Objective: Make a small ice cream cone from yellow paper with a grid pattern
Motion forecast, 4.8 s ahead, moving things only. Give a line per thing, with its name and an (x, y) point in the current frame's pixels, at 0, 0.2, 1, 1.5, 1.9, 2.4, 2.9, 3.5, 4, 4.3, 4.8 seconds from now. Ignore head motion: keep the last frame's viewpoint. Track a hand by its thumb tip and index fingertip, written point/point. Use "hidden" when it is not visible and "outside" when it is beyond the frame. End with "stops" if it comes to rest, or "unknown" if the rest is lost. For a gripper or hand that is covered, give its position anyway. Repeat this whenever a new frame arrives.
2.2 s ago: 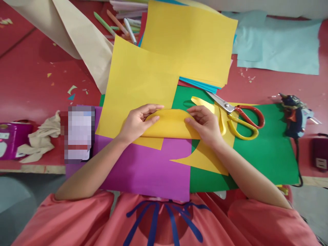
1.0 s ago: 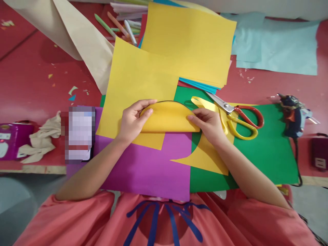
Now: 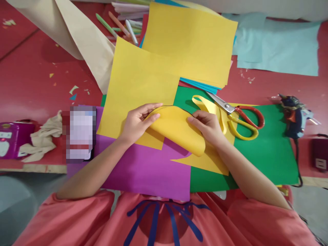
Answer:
yellow paper circle: (175, 128) (176, 128) (175, 129) (177, 133) (176, 129) (176, 129) (174, 123) (172, 121) stops
left hand: (161, 115)/(161, 105) (160, 114)/(161, 104) (158, 112)/(162, 105) (159, 115)/(162, 105) (158, 111)/(158, 104) (156, 110)/(156, 104) (165, 119)/(165, 109) (161, 115)/(161, 109) (153, 108)/(154, 109) (147, 104)/(145, 115) (164, 118)/(154, 131)
right hand: (187, 118)/(193, 125) (186, 118)/(192, 125) (185, 118)/(196, 128) (186, 122)/(198, 131) (187, 119)/(201, 129) (187, 120)/(201, 130) (189, 117)/(201, 131) (185, 119)/(195, 132) (184, 122)/(194, 134) (183, 123)/(194, 135) (186, 119)/(198, 133)

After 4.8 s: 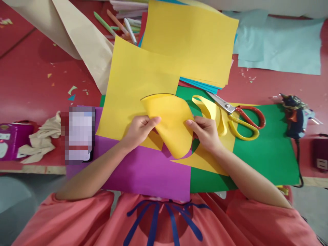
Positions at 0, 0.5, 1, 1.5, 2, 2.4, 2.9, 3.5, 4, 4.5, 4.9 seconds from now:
yellow paper circle: (171, 123) (175, 118) (178, 110) (185, 99) (180, 107) (175, 116) (174, 109) (176, 138) (174, 142) (171, 143) (168, 142)
left hand: (164, 118)/(154, 132) (168, 127)/(157, 135) (166, 124)/(154, 131) (169, 127)/(163, 124) (157, 121)/(158, 112) (160, 125)/(162, 125) (163, 119)/(153, 124) (163, 131)/(155, 135) (167, 134)/(154, 139) (163, 128)/(154, 136) (164, 129)/(151, 137)
right hand: (186, 120)/(198, 134) (192, 119)/(199, 136) (187, 122)/(192, 135) (194, 114)/(198, 127) (191, 117)/(195, 129) (187, 121)/(197, 133) (186, 122)/(190, 132) (183, 127)/(183, 116) (179, 129)/(186, 131) (180, 127)/(186, 132) (179, 129)/(183, 133)

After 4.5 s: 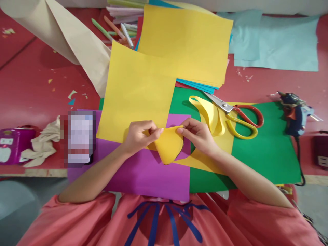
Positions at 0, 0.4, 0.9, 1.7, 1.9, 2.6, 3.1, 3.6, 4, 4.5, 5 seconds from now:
yellow paper circle: (169, 143) (166, 143) (171, 138) (171, 136) (169, 135) (171, 132) (173, 130) (176, 127) (177, 123) (179, 119) (180, 115)
left hand: (161, 129)/(152, 137) (162, 130)/(148, 138) (165, 128)/(162, 127) (161, 124)/(162, 118) (156, 121)/(160, 117) (160, 122)/(146, 133) (163, 126)/(149, 134) (165, 127)/(150, 136) (165, 127)/(155, 137) (164, 126)/(158, 133) (163, 125)/(157, 130)
right hand: (177, 128)/(183, 133) (176, 130)/(180, 134) (183, 125)/(186, 130) (185, 125)/(187, 128) (183, 126)/(186, 130) (186, 122)/(190, 128) (189, 120)/(193, 126) (192, 116)/(197, 122) (194, 113)/(198, 120) (197, 111)/(202, 118) (200, 109)/(205, 117)

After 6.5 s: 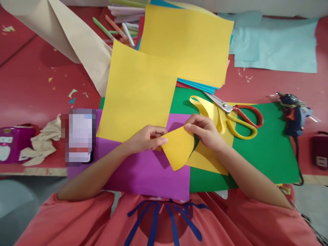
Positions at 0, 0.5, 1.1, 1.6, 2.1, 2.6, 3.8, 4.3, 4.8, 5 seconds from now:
yellow paper circle: (178, 147) (167, 111) (164, 121) (164, 119) (168, 111) (166, 126) (176, 110) (165, 92) (172, 101) (171, 115)
left hand: (169, 141)/(163, 145) (159, 119)/(157, 119) (167, 133)/(170, 139) (163, 121)/(177, 137) (154, 111)/(171, 123) (165, 122)/(159, 114) (164, 133)/(167, 112) (138, 102)/(151, 99) (148, 110)/(151, 101) (150, 112)/(148, 103)
right hand: (184, 125)/(189, 130) (181, 127)/(186, 132) (185, 123)/(189, 129) (187, 121)/(190, 130) (190, 115)/(188, 123) (187, 119)/(185, 129) (188, 120)/(195, 126) (182, 127)/(188, 132) (192, 114)/(193, 119) (193, 117)/(199, 125)

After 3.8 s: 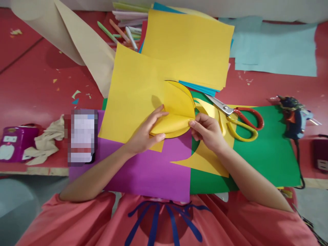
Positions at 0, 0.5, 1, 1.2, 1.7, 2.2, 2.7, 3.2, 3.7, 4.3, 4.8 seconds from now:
yellow paper circle: (177, 111) (167, 94) (174, 103) (172, 117) (176, 109) (177, 120) (163, 104) (160, 97) (154, 87) (154, 87) (157, 93)
red and yellow handled scissors: (233, 114) (233, 114) (233, 114) (233, 114) (233, 114) (233, 114) (233, 114) (229, 115) (253, 143) (218, 148) (211, 149)
yellow paper offcut with curled strip: (209, 153) (209, 153) (209, 153) (209, 153) (209, 153) (209, 153) (209, 153) (209, 153) (199, 152) (168, 163) (168, 163)
left hand: (165, 135)/(169, 114) (140, 104)/(153, 101) (150, 112)/(152, 103) (151, 114)/(150, 105) (149, 110)/(153, 106) (157, 117)/(159, 108) (145, 108)/(145, 102) (139, 105)/(138, 100) (128, 100)/(129, 93) (129, 100)/(129, 91) (131, 102)/(133, 96)
right hand: (189, 121)/(196, 128) (183, 128)/(189, 133) (193, 116)/(193, 121) (193, 119)/(199, 127) (204, 105)/(205, 115) (212, 102)/(207, 103) (244, 131)/(244, 114) (237, 122)/(233, 109) (273, 152)/(252, 141) (226, 162)/(215, 152) (219, 157)/(212, 159)

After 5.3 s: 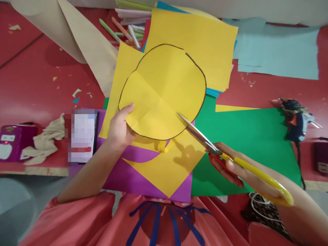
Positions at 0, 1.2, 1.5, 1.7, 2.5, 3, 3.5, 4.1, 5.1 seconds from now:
yellow paper circle: (162, 94) (163, 98) (166, 101) (167, 101) (169, 102) (170, 103) (171, 104) (172, 108) (166, 99)
red and yellow handled scissors: (223, 156) (218, 158) (221, 160) (219, 158) (215, 158) (214, 157) (212, 156) (211, 157) (214, 160)
left hand: (134, 103)/(138, 97) (137, 105)/(137, 95) (139, 106)/(138, 95) (140, 107)/(138, 95) (142, 109)/(138, 96) (144, 109)/(141, 97) (145, 110)/(142, 97) (146, 112)/(146, 104) (136, 105)/(141, 101)
right hand: (224, 161)/(212, 162) (221, 167)/(206, 156) (224, 170)/(209, 164) (222, 165)/(208, 163) (216, 164)/(205, 159) (219, 163)/(204, 161) (215, 163)/(203, 158) (215, 164)/(201, 158) (224, 165)/(202, 163)

